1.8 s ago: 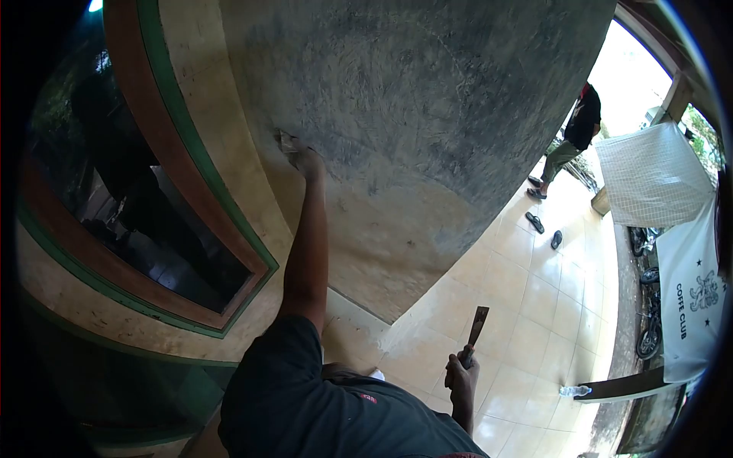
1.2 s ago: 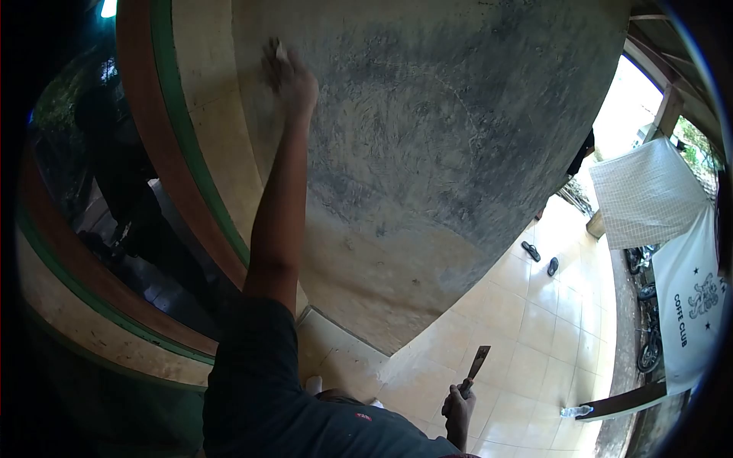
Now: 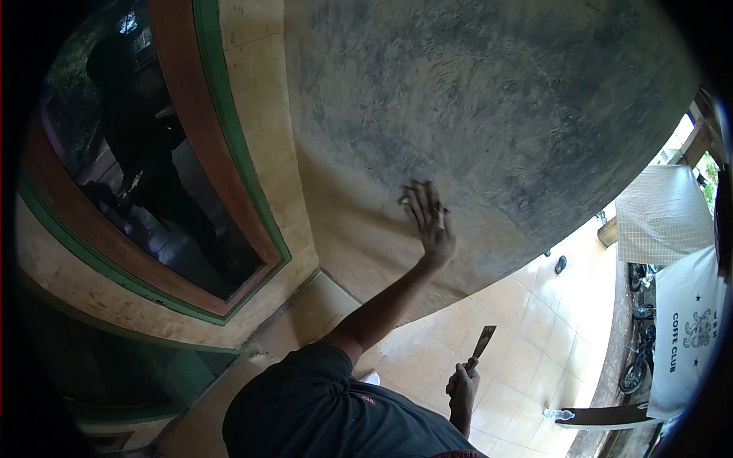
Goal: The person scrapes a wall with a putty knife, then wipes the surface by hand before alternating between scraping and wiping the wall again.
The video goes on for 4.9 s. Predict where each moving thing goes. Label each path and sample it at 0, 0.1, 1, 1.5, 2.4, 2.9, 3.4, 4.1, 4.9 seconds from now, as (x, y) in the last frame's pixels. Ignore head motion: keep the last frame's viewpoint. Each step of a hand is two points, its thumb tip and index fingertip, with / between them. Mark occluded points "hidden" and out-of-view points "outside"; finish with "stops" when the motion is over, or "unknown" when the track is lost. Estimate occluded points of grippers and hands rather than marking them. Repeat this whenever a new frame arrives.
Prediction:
metal putty knife: (475, 356) (475, 351) (473, 362) (469, 345) (425, 213) (417, 212) (415, 211) (390, 195) (369, 187)
small folded piece of sandpaper: (426, 208) (421, 208) (389, 183) (436, 257) hidden hidden hidden hidden hidden
left hand: (442, 207)/(421, 182) (435, 210)/(422, 183) (404, 185)/(389, 160) (438, 274)/(440, 252) (430, 221)/(438, 234) (420, 210)/(427, 235) (413, 206)/(425, 229) (391, 194)/(397, 222) (372, 183)/(379, 213)
right hand: (458, 366)/(460, 372) (458, 362)/(461, 368) (459, 371)/(459, 377) (470, 355)/(461, 352) (432, 255)/(438, 231) (420, 255)/(426, 230) (418, 247)/(423, 218) (388, 236)/(395, 207) (378, 235)/(384, 201)

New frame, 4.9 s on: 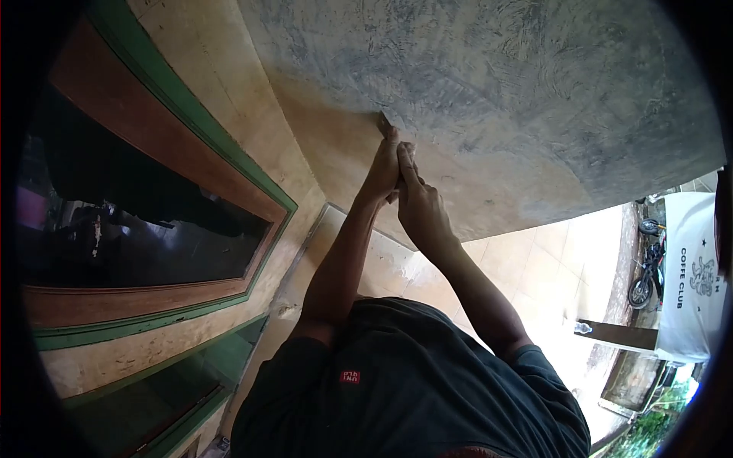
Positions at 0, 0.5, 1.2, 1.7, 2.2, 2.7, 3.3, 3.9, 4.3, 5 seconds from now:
metal putty knife: (389, 132) (386, 142) (507, 230) (507, 253) (423, 179) (389, 140) (396, 144) (378, 138) (370, 138) (345, 125)
small folded piece of sandpaper: hidden hidden (435, 142) (424, 171) (415, 192) hidden hidden hidden hidden hidden
left hand: (391, 125)/(407, 162) (384, 128)/(393, 164) (439, 152)/(434, 134) (444, 179)/(431, 158) (391, 167)/(409, 180) (407, 135)/(404, 151) (408, 152)/(406, 162) (392, 145)/(395, 161) (385, 140)/(387, 163) (360, 132)/(361, 152)
right hand: (412, 193)/(414, 150) (405, 181)/(400, 148) (514, 256)/(517, 221) (514, 280)/(519, 249) (436, 209)/(433, 173) (396, 188)/(399, 164) (396, 200)/(397, 187) (385, 189)/(389, 173) (374, 192)/(383, 161) (357, 177)/(359, 162)

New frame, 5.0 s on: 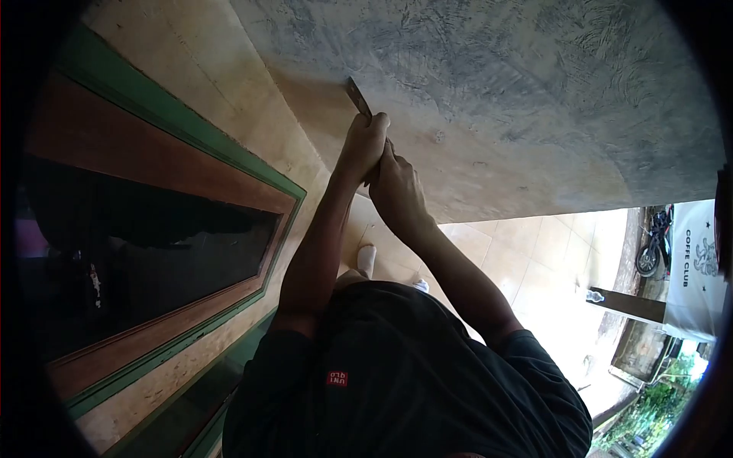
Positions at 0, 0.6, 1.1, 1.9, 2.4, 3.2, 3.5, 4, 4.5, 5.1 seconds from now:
metal putty knife: (365, 111) (467, 156) (453, 138) (431, 128) (445, 134) (504, 223) (510, 229) (522, 246) (540, 270) (541, 278)
small folded piece of sandpaper: hidden hidden hidden hidden hidden (371, 153) (351, 141) (459, 127) (472, 146) (509, 299)
left hand: (383, 118)/(387, 141) (486, 154)/(466, 157) (461, 147)/(448, 148) (441, 133)/(425, 140) (455, 147)/(439, 147) (354, 125)/(356, 143) (335, 122)/(344, 117) (477, 145)/(464, 126) (485, 166)/(476, 150) (510, 285)/(514, 276)
right hand: (384, 170)/(385, 153) (462, 219)/(473, 175) (454, 205)/(461, 167) (442, 194)/(452, 161) (448, 198)/(459, 168) (501, 249)/(509, 220) (507, 256)/(515, 227) (518, 272)/(525, 245) (534, 291)/(543, 267) (532, 298)/(532, 284)

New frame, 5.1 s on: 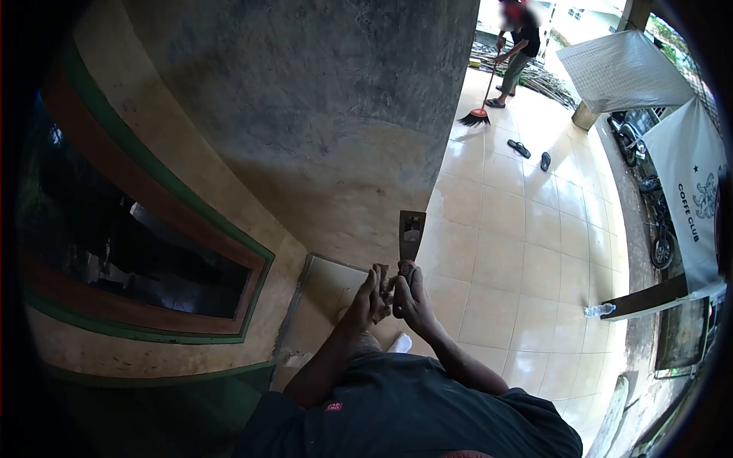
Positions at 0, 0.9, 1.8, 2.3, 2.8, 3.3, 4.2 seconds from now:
metal putty knife: (407, 259) (389, 200) (401, 149) (390, 179) (396, 165) (353, 201) (394, 204)
small folded piece of sandpaper: (381, 286) (359, 274) hidden hidden hidden (313, 238) (360, 207)
left hand: (366, 266)/(388, 267) (361, 237)/(373, 243) (371, 192)/(374, 203) (361, 215)/(368, 223) (356, 196)/(357, 207) (332, 218)/(335, 226) (367, 216)/(381, 212)
right hand: (398, 278)/(401, 268) (351, 236)/(354, 221) (356, 151)/(375, 173) (352, 180)/(367, 198) (353, 161)/(367, 183) (337, 200)/(344, 216) (382, 200)/(419, 199)

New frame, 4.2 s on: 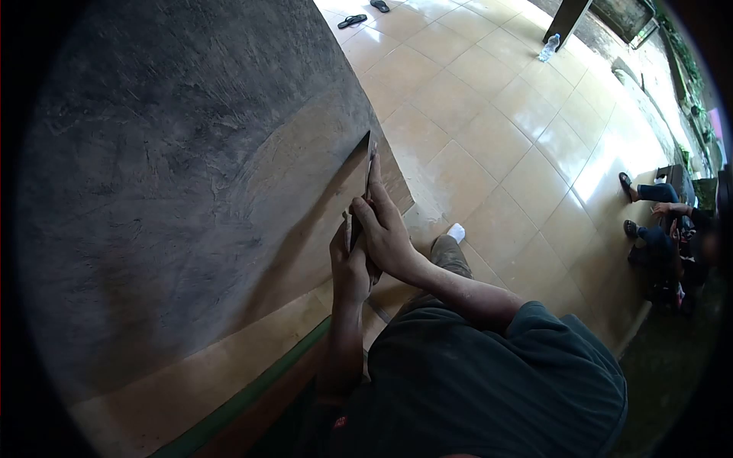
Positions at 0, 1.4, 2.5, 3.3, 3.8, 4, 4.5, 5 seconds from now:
metal putty knife: (368, 189) (365, 183) (365, 190) (353, 200) (365, 142) (368, 137) (376, 136) (372, 143)
small folded piece of sandpaper: (347, 232) (349, 236) (359, 243) (341, 273) (323, 238) (329, 232) (356, 245) (350, 250)
left hand: (365, 230)/(366, 209) (365, 231)/(366, 210) (365, 242)/(358, 216) (353, 272)/(348, 261) (331, 228)/(341, 221) (346, 224)/(351, 223) (378, 229)/(374, 252) (373, 234)/(365, 256)
right hand: (356, 203)/(379, 155) (358, 202)/(383, 152) (357, 208)/(375, 157) (346, 223)/(357, 217) (332, 191)/(349, 195) (341, 185)/(350, 191) (379, 183)/(370, 191) (373, 190)/(365, 196)

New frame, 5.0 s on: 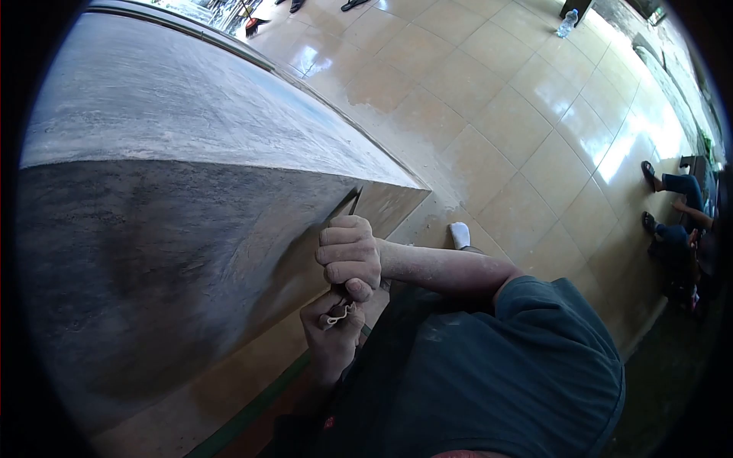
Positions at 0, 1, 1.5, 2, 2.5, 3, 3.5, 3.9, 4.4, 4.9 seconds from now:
metal putty knife: (352, 208) (350, 209) (357, 198) (358, 204) (342, 220) (352, 215) (348, 224) (350, 222) (352, 206) (356, 199)
small folded piece of sandpaper: (337, 316) (334, 332) (328, 298) (338, 298) (337, 332) (337, 308) (342, 312) (343, 311) (331, 305) (333, 304)
left hand: (358, 300)/(350, 321) (352, 303)/(345, 326) (348, 282)/(346, 306) (355, 286)/(349, 311) (357, 314)/(353, 340) (355, 287)/(355, 308) (350, 294)/(361, 319) (352, 294)/(362, 321) (340, 287)/(354, 314) (339, 287)/(351, 315)
right hand: (346, 281)/(345, 271) (343, 281)/(338, 273) (342, 267)/(342, 262) (349, 263)/(347, 261) (339, 293)/(337, 284) (340, 277)/(341, 270) (346, 281)/(346, 277) (346, 280)/(348, 276) (344, 270)/(342, 265) (348, 272)/(345, 262)

